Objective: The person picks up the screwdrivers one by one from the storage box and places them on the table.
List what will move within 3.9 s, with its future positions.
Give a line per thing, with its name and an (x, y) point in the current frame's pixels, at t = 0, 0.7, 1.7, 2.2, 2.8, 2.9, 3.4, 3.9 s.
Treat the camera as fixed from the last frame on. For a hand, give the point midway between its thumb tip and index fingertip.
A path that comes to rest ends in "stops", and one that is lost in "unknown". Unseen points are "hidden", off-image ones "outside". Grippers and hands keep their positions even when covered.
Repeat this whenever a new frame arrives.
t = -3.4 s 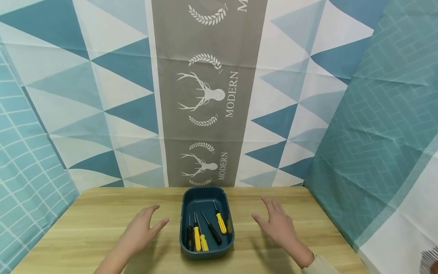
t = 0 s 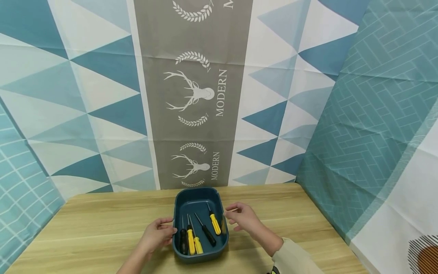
right hand: (221, 214) (208, 217) (194, 227) (191, 231) (192, 233) (191, 233) (191, 237) (190, 239)

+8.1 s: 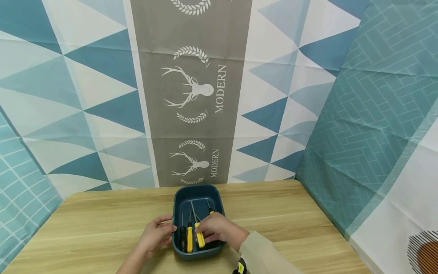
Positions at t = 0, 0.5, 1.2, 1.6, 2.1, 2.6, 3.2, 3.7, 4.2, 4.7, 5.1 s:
long yellow-handled screwdriver: (197, 225) (198, 223) (203, 219) (206, 217) (211, 216) (216, 214) (224, 213) (230, 211) (236, 212) (241, 213) (243, 215)
right hand: (190, 234) (192, 230) (196, 224) (199, 223) (205, 220) (211, 219) (219, 216) (225, 215) (232, 215) (236, 217) (238, 218)

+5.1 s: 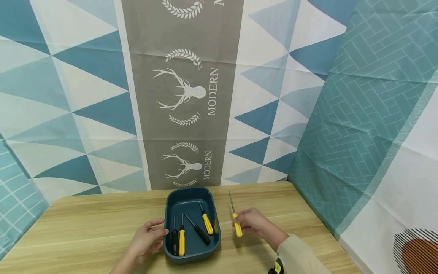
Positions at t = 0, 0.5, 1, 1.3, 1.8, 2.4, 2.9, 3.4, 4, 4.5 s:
long yellow-handled screwdriver: (235, 216) (237, 218) (239, 220) (241, 221) (242, 223) (241, 224) (240, 226) (240, 227) stops
right hand: (231, 220) (233, 222) (235, 224) (237, 226) (237, 228) (237, 232) stops

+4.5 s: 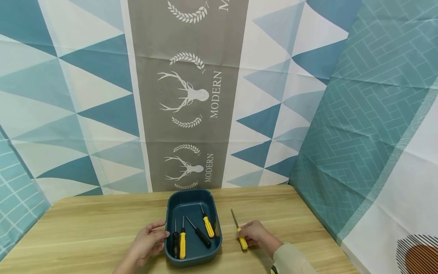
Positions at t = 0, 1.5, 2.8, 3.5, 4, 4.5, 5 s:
right hand: (236, 237) (234, 237) (235, 228) (233, 220) (231, 216) (227, 217) (221, 218)

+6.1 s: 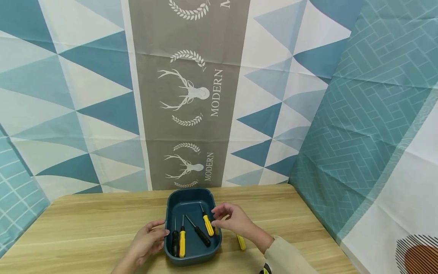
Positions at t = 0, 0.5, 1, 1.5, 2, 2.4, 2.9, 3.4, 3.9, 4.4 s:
right hand: (208, 220) (204, 223) (199, 225) (196, 227) (193, 228) (191, 228) (189, 230) (184, 231) (181, 234) (180, 234)

